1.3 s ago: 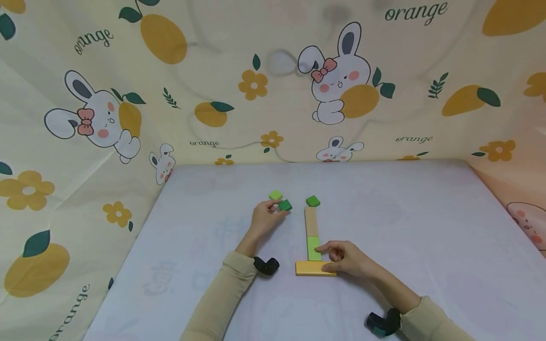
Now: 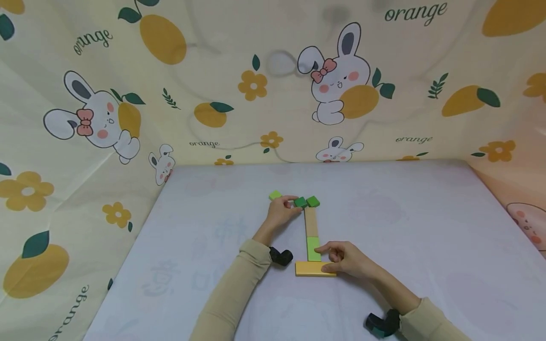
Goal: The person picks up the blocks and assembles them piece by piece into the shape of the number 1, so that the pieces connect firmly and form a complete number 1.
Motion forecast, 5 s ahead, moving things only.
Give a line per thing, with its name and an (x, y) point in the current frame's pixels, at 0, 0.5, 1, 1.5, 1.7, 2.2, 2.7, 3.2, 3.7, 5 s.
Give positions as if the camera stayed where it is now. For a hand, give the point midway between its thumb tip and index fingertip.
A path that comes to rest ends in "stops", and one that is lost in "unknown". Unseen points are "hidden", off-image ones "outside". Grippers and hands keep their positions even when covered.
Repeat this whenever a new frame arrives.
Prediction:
left hand: (305, 204) (306, 204) (306, 202) (307, 202) (307, 201) (298, 199) (287, 195) stops

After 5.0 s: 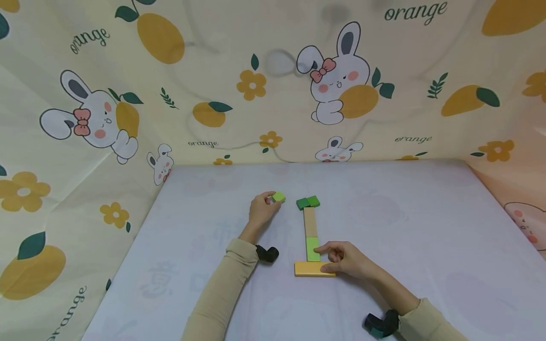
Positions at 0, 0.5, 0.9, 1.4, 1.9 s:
light green cube block: (278, 197) (280, 199) (283, 202) (288, 206) (293, 206)
left hand: (283, 198) (285, 200) (288, 202) (292, 206) (297, 206)

